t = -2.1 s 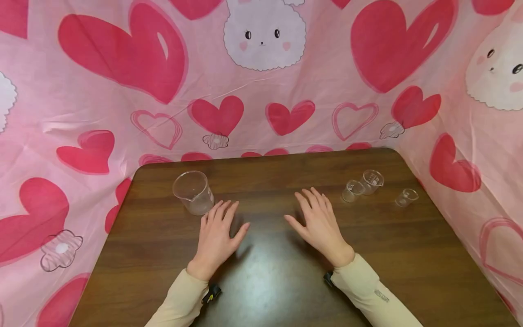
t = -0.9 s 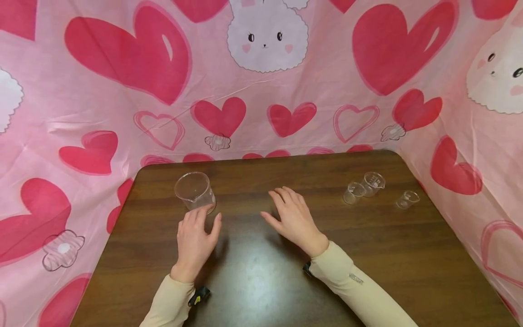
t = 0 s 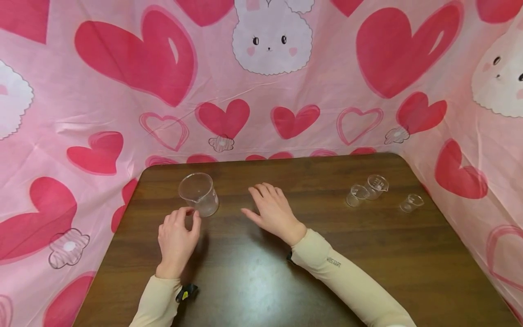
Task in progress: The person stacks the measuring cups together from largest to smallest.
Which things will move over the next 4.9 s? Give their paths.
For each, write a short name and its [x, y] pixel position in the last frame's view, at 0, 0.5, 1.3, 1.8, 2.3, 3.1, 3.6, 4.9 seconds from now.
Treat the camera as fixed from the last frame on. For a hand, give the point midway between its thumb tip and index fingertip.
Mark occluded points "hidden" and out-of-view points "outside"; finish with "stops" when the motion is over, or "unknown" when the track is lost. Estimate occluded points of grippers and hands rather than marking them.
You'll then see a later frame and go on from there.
large clear glass beaker: [199, 194] [199, 194] [199, 194] [199, 194] [200, 194] [205, 196] [215, 196] [236, 201]
left hand: [192, 214] [183, 208] [177, 195] [180, 193] [180, 191] [187, 194] [197, 194] [222, 202]
right hand: [245, 201] [230, 197] [212, 192] [208, 191] [206, 193] [212, 192] [222, 193] [245, 199]

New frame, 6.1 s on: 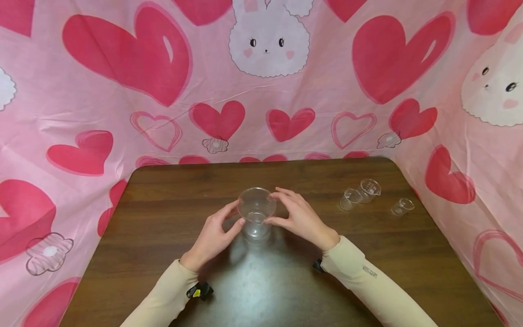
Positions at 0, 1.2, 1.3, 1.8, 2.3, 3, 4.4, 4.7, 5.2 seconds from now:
large clear glass beaker: [257, 213] [270, 222] [270, 223] [270, 227] [270, 229] stops
left hand: [243, 213] [261, 223] [262, 223] [266, 227] [267, 229] [269, 232] stops
right hand: [267, 212] [280, 225] [281, 225] [282, 229] [282, 231] [283, 234] [314, 221] [329, 211] [362, 197]

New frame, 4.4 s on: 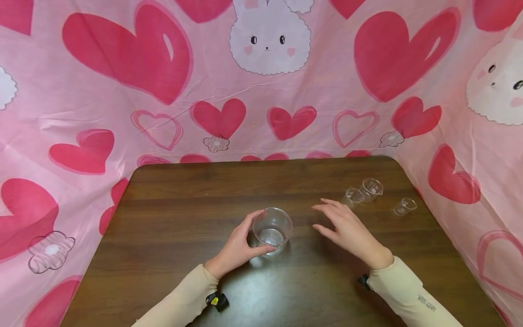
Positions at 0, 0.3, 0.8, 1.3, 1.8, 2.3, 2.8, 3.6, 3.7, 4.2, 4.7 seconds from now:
medium clear glass beaker: [370, 190] [370, 190] [370, 190] [370, 190] [370, 190] [371, 190] [370, 190] [375, 192] [376, 193] [379, 192] [381, 190]
right hand: [315, 220] [331, 211] [364, 196] [382, 185] [381, 184] [378, 183] [376, 188] [380, 194] [381, 194] [385, 191] [387, 188]

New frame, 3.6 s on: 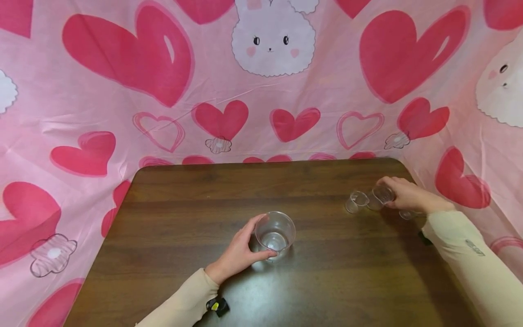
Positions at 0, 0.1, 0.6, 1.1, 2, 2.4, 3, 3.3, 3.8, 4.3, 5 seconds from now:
medium clear glass beaker: [381, 196] [382, 197] [385, 196] [387, 194] [383, 195] [377, 198] [369, 201] [363, 202] [358, 203] [350, 205] [339, 207]
right hand: [385, 197] [386, 197] [390, 194] [393, 191] [387, 193] [381, 195] [373, 200] [369, 202] [362, 203] [355, 204] [343, 206]

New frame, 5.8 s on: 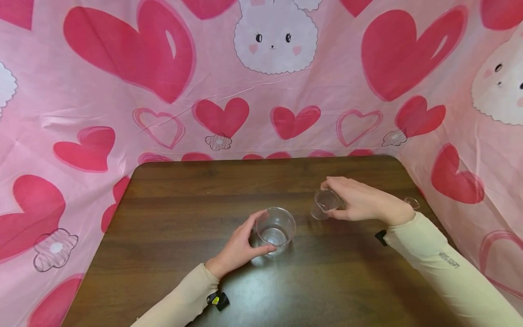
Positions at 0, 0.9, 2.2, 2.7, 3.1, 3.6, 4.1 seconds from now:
medium clear glass beaker: [324, 204] [317, 207] [298, 208] [287, 216] [280, 222] [277, 226] [275, 229]
right hand: [327, 203] [318, 205] [297, 209] [286, 215] [281, 223] [277, 228] [275, 233]

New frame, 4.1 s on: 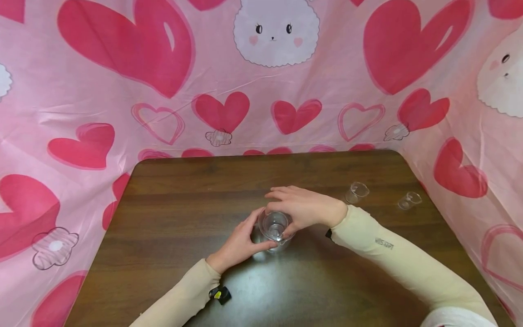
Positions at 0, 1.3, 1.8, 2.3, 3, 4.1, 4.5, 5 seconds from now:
right hand: [276, 229] [275, 229] [277, 228] [276, 223] [295, 216] [313, 207] [320, 205] [330, 203]

